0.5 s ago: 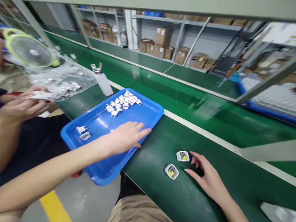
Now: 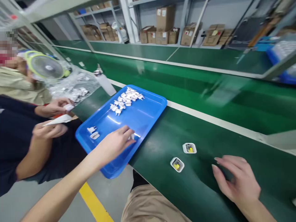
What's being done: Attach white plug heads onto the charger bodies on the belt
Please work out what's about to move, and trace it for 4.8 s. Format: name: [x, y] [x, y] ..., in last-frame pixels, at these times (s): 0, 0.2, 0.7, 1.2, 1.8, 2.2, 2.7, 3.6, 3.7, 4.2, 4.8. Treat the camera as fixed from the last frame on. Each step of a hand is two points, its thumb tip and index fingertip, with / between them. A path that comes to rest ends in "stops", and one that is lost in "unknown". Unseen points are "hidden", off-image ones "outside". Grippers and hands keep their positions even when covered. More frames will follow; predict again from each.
white charger body: [177, 164] [177, 164] [179, 167] [186, 171] [188, 175] [189, 176] [228, 170] outside stops
white charger body: [189, 148] [189, 148] [189, 148] [189, 148] [189, 148] [189, 148] [189, 148] [191, 148] [189, 150] [189, 153] [190, 156]
white plug head: [132, 136] [152, 144] [205, 166] [197, 172] [199, 181] [199, 180] [246, 174] outside stops
white plug head: hidden [128, 137] [128, 137] [128, 137] [128, 137] [128, 137] [128, 137] [205, 147] [200, 148] [195, 155] [196, 156]
left hand: [137, 142]/[137, 138] [181, 183]/[189, 175] [180, 171]/[185, 161] [189, 171]/[185, 165] [188, 171]/[185, 166] [189, 171]/[185, 167] [145, 155]/[145, 143] [189, 155]/[189, 144] [187, 152]/[188, 148] [190, 153]/[187, 153] [194, 156]/[188, 154]
right hand: [216, 166]/[215, 162] [212, 185]/[200, 165] [214, 166]/[207, 161] [190, 169]/[188, 165] [187, 167]/[185, 166] [188, 167]/[185, 168] [217, 173]/[220, 174] [198, 149]/[202, 146] [195, 147]/[198, 145] [191, 149]/[191, 151] [192, 150]/[191, 152]

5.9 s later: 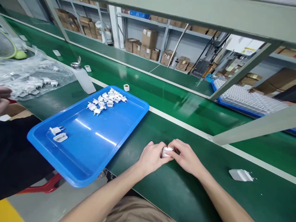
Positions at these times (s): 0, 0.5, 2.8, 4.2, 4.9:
white charger body: [165, 153] [166, 154] hidden [214, 159] [214, 159]
white charger body: [126, 88] [126, 88] [126, 88] [164, 155] [165, 157]
white plug head: [169, 150] [178, 147] hidden [221, 159] [221, 159]
white plug head: [60, 138] [60, 138] [63, 134] [171, 151] [169, 154]
left hand: [170, 156]/[164, 152] [169, 159]/[163, 153] [63, 135]/[66, 136] [163, 156]/[160, 156] [165, 159]/[163, 157]
right hand: [167, 146]/[170, 153] [177, 142]/[176, 143] [178, 154]/[176, 154] [171, 150]/[170, 149] [169, 153]/[168, 153]

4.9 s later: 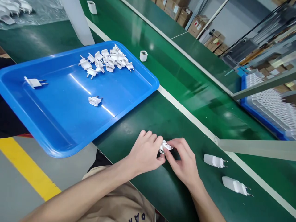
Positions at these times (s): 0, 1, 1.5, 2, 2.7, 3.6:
white charger body: [162, 148] [161, 147] hidden hidden hidden [206, 155]
white charger body: [143, 55] [143, 55] [143, 55] [149, 94] [157, 143] [153, 150]
white plug head: [167, 146] [166, 146] [188, 151] [214, 158] stops
white plug head: [95, 101] [95, 101] [95, 101] [96, 102] [99, 106] [161, 150]
left hand: [160, 149]/[159, 147] [166, 153]/[163, 144] [153, 76]/[151, 72] unknown

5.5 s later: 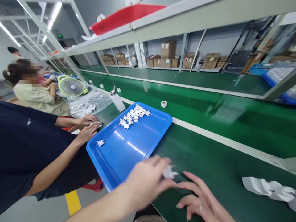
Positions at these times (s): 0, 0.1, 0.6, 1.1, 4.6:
white charger body: [164, 104] [164, 104] [183, 108] [191, 185] hidden
white plug head: [168, 173] [206, 190] [235, 179] [214, 175] hidden
left hand: [172, 186]/[168, 164] [196, 201]/[193, 156] [184, 108]/[181, 107] [191, 199]/[183, 178] [177, 149]/[183, 144]
right hand: [202, 194]/[188, 174] [198, 181]/[186, 176] [220, 168]/[206, 164] [212, 174]/[211, 174] unknown

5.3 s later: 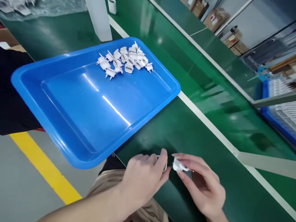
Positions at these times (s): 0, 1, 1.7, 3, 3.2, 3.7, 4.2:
white charger body: [163, 163] [167, 156] [167, 162] [183, 167] [183, 167] hidden hidden
white plug head: [179, 165] [173, 161] [175, 165] hidden hidden hidden hidden
left hand: [159, 167]/[163, 155] [165, 158]/[165, 166] [167, 162]/[174, 154] [189, 176]/[192, 168] [187, 179]/[192, 169] [170, 177]/[176, 159] [132, 132]/[137, 120]
right hand: [181, 170]/[180, 166] [175, 163]/[172, 162] [175, 162]/[173, 166] unknown

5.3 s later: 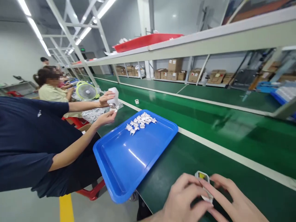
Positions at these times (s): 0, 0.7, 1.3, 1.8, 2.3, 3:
white charger body: [202, 178] [222, 191] [211, 192] [214, 194] [212, 194] [207, 190]
white plug head: [208, 197] [228, 181] [217, 188] [218, 190] [215, 193] [213, 193]
left hand: [219, 206]/[214, 199] [211, 193]/[210, 182] [213, 201]/[206, 177] [212, 204]/[208, 179] [210, 200]/[209, 183] [213, 201]/[210, 184]
right hand: [215, 199]/[201, 179] [232, 183]/[225, 174] [217, 187]/[212, 188] [218, 189]/[213, 191] [216, 189]/[212, 193] [213, 192]/[213, 196]

